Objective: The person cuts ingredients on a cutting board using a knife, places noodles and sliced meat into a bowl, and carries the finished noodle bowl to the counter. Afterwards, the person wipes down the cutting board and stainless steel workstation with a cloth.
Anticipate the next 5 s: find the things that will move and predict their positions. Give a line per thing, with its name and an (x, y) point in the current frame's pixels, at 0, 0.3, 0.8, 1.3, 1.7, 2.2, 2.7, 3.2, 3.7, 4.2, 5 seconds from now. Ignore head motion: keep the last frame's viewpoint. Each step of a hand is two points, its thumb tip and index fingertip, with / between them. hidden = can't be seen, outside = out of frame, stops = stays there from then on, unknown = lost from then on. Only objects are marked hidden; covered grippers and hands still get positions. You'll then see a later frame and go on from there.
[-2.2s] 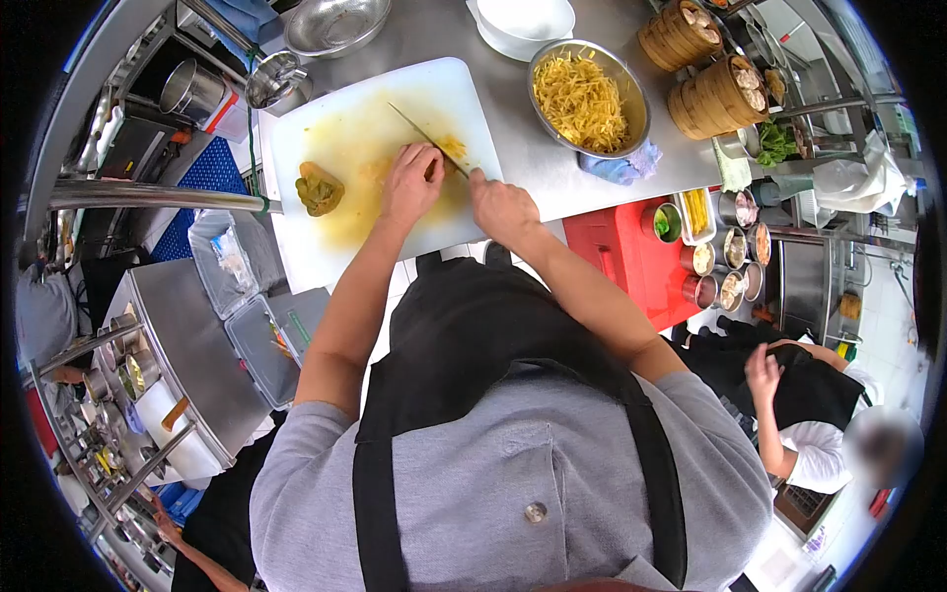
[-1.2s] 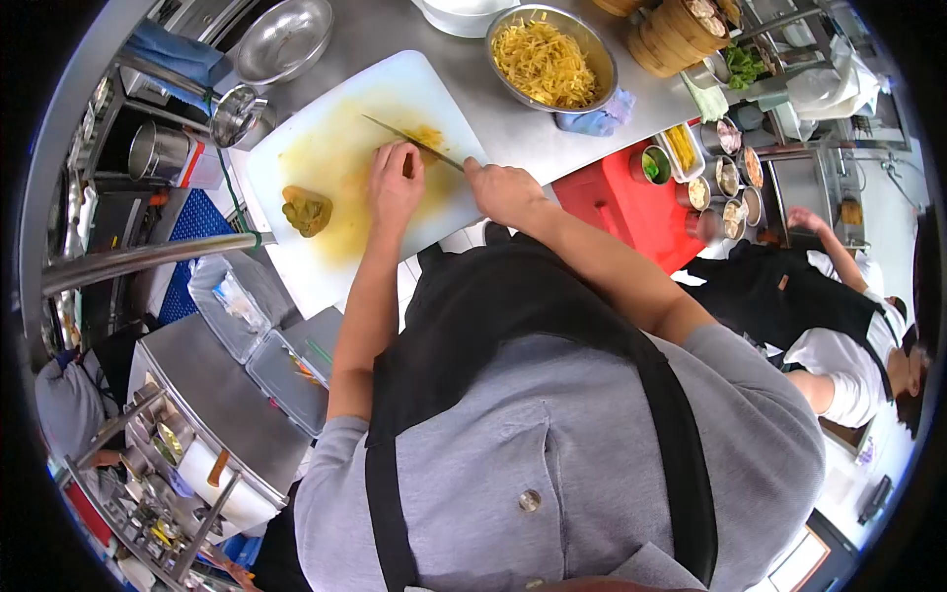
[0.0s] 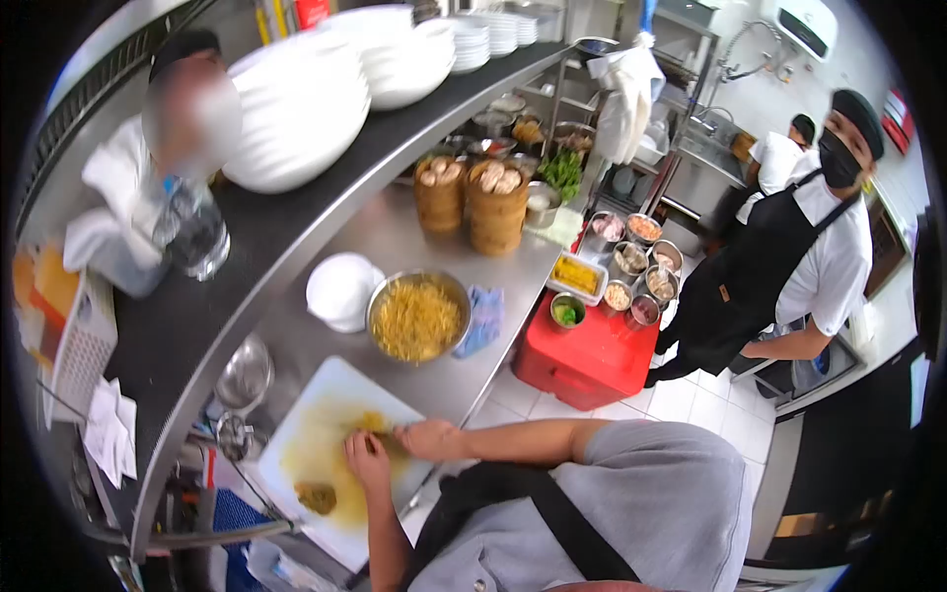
chef's knife with orange handle: (385, 434) (372, 437) (381, 434) (375, 433) (372, 434) (383, 437) (372, 430) (373, 435) (391, 441) (359, 437) (363, 436)
right hand: (410, 442)/(405, 432) (408, 449)/(405, 441) (408, 444)/(406, 436) (407, 445)/(405, 437) (402, 445)/(402, 437) (414, 445)/(410, 437) (408, 439)/(396, 424) (416, 443)/(408, 435) (434, 449)/(429, 441) (400, 445)/(392, 432) (402, 442)/(398, 434)

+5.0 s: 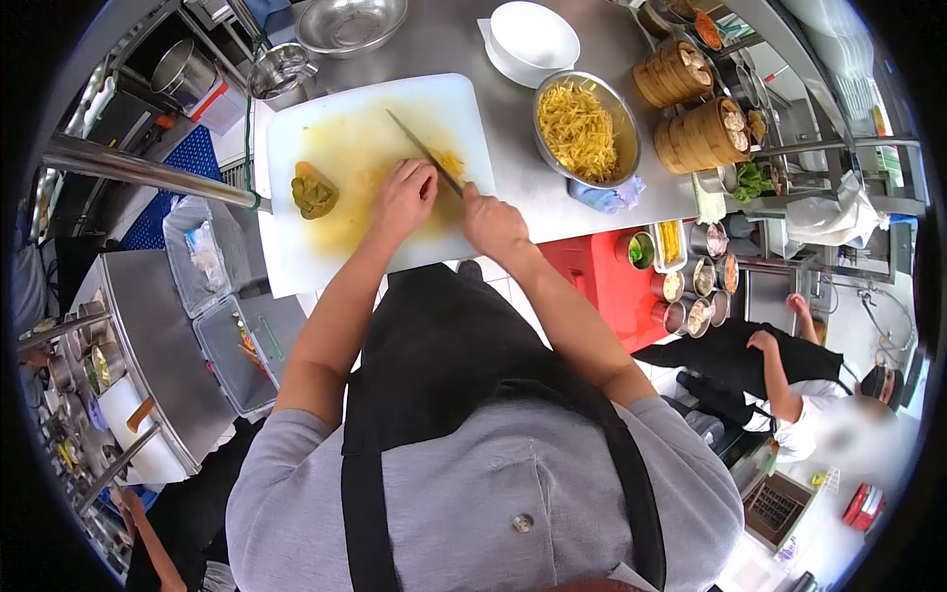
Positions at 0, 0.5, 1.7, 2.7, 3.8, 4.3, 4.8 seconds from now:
chef's knife with orange handle: (442, 169) (447, 170) (515, 224) (573, 204) (626, 238) (515, 249) (561, 245)
handful of yellow vegetable shreds: (450, 163) (450, 163) (446, 154) (509, 90) hidden hidden hidden
left hand: (434, 179)/(433, 175) (428, 180)/(427, 175) (441, 151)/(450, 141) (521, 112)/(517, 92) (525, 98)/(527, 91) (439, 175)/(443, 164) (489, 113)/(496, 103)
right hand: (476, 210)/(477, 198) (475, 214)/(478, 201) (545, 259)/(552, 247) (582, 222)/(574, 201) (632, 279)/(630, 256) (538, 277)/(531, 251) (576, 267)/(569, 236)

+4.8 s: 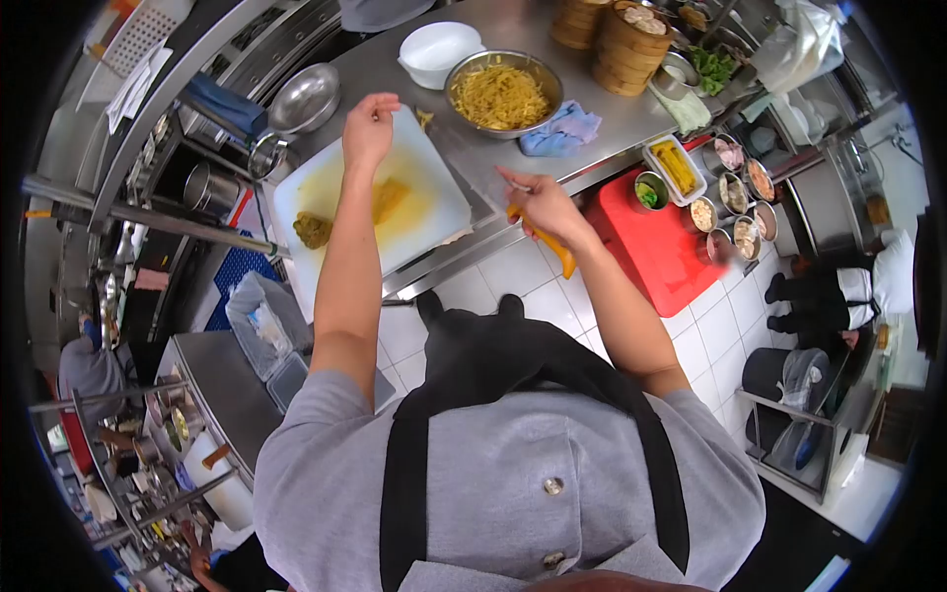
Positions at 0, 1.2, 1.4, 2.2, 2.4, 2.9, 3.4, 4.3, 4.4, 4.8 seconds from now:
chef's knife with orange handle: (488, 184) (422, 182) (420, 185) (414, 182) (416, 180) (429, 183) stops
left hand: (395, 115)/(397, 106) (384, 191)/(382, 181) (392, 188)/(390, 183) (391, 189)/(389, 186) (389, 190)/(387, 187) (389, 189)/(387, 189) (387, 306)/(387, 299) (471, 398)/(469, 393) (478, 402)/(482, 401) (492, 335)/(484, 317)
right hand: (509, 195)/(496, 174) (458, 207)/(458, 197) (456, 215)/(456, 203) (453, 212)/(454, 206) (456, 209)/(457, 203) (468, 213)/(465, 193) stops

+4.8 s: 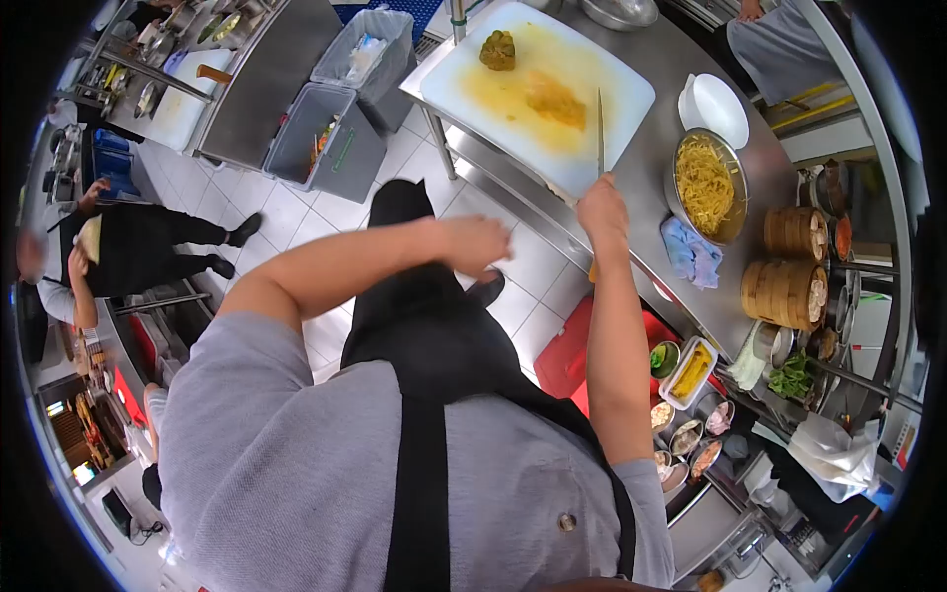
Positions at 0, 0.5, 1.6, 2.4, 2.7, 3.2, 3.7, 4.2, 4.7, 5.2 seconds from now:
chef's knife with orange handle: (601, 148) (605, 141) (632, 123) (625, 175) (664, 139) (655, 63) (619, 122) (644, 97) (697, 98) (697, 98)
portion of pale noodles: (90, 237) (90, 237) (90, 237) (530, 24) (598, 44) (606, 62) (582, 61) (612, 42) (655, 63) (668, 73)
small clear plastic noodle bag: (90, 234) (90, 234) (90, 234) (530, 19) (596, 39) (605, 57) (583, 56) (614, 38) (658, 58) (670, 69)
left hand: (489, 275)/(502, 259) (542, 86)/(543, 83) (556, 92)/(561, 86) (536, 5)/outside (583, 24)/(584, 18) (598, 42)/(604, 37) (587, 34)/(586, 28) (608, 22)/(607, 20) (651, 37)/(653, 35) (683, 25)/(686, 28)
right hand: (595, 193)/(604, 186) (593, 194)/(608, 185) (607, 170)/(612, 168) (600, 207)/(592, 216) (622, 164)/(611, 176) (607, 85)/(597, 92) (590, 151)/(576, 159) (607, 131)/(613, 132) (663, 48)/(663, 50) (710, 97)/(684, 86)

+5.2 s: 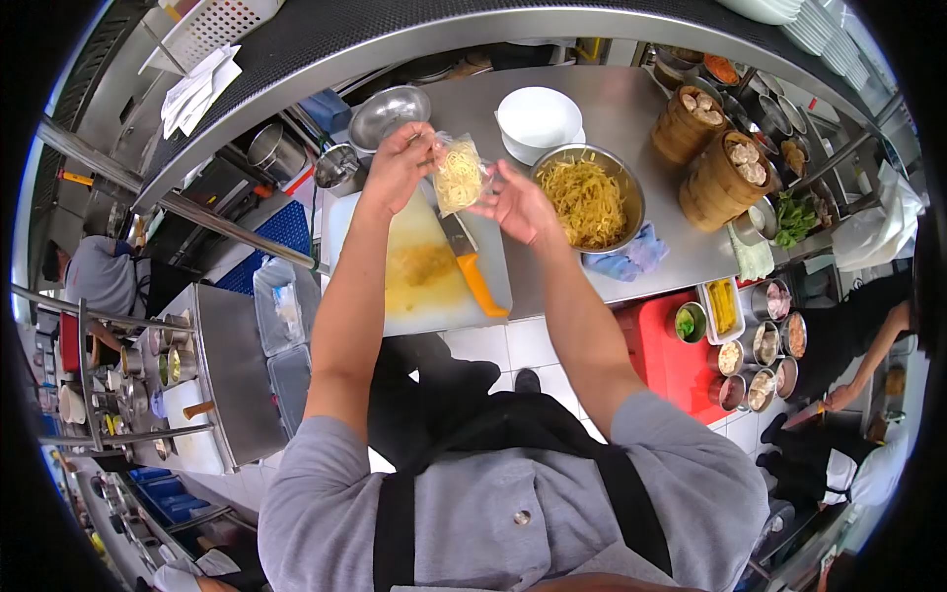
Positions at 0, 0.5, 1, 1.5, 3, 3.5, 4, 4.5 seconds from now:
portion of pale noodles: (459, 178) (491, 207) (491, 204) (488, 202) (710, 200) (541, 117) (524, 123) (551, 117)
small clear plastic noodle bag: (457, 173) (488, 204) (488, 203) (486, 201) (698, 205) (540, 121) (521, 122) (539, 77)
left hand: (426, 133)/(430, 131) (463, 216)/(461, 182) (473, 259)/(473, 250) (479, 244)/(478, 229) (258, 284)/(262, 280) (226, 330)/(231, 328) (235, 336)/(239, 337) (237, 368)/(241, 368)
right hand: (502, 161)/(481, 169) (532, 191)/(480, 180) (530, 192)/(473, 189) (527, 191)/(471, 183) (752, 223)/(728, 178) (559, 133)/(569, 124) (539, 111)/(543, 109) (547, 41)/(549, 40)

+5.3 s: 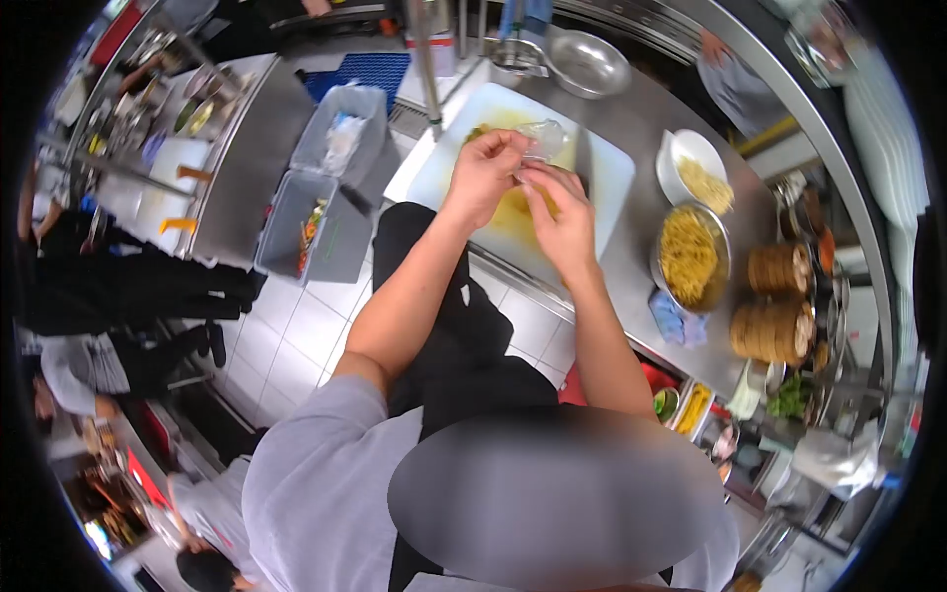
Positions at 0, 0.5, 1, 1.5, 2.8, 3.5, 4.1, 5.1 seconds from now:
steel bowl of yellow shredded vegetables: (691, 256) (691, 256) (691, 256) (691, 256) (691, 256) (691, 256) (701, 260) (739, 263)
small clear plastic noodle bag: (539, 142) (303, 165) hidden hidden hidden hidden hidden hidden
left hand: (520, 143)/(526, 145) (360, 186)/(336, 166) (316, 174)/(319, 169) (398, 87)/(401, 81) (437, 112)/(442, 109) (456, 101)/(462, 98) (475, 109)/(481, 106) (473, 130)/(475, 121)
right hand: (530, 185)/(528, 170) (585, 262)/(583, 251) (752, 249)/(765, 247) (715, 206)/(723, 211) (722, 230)/(718, 214) (764, 172)/(769, 167) (716, 289)/(714, 294) (490, 246)/(497, 238)

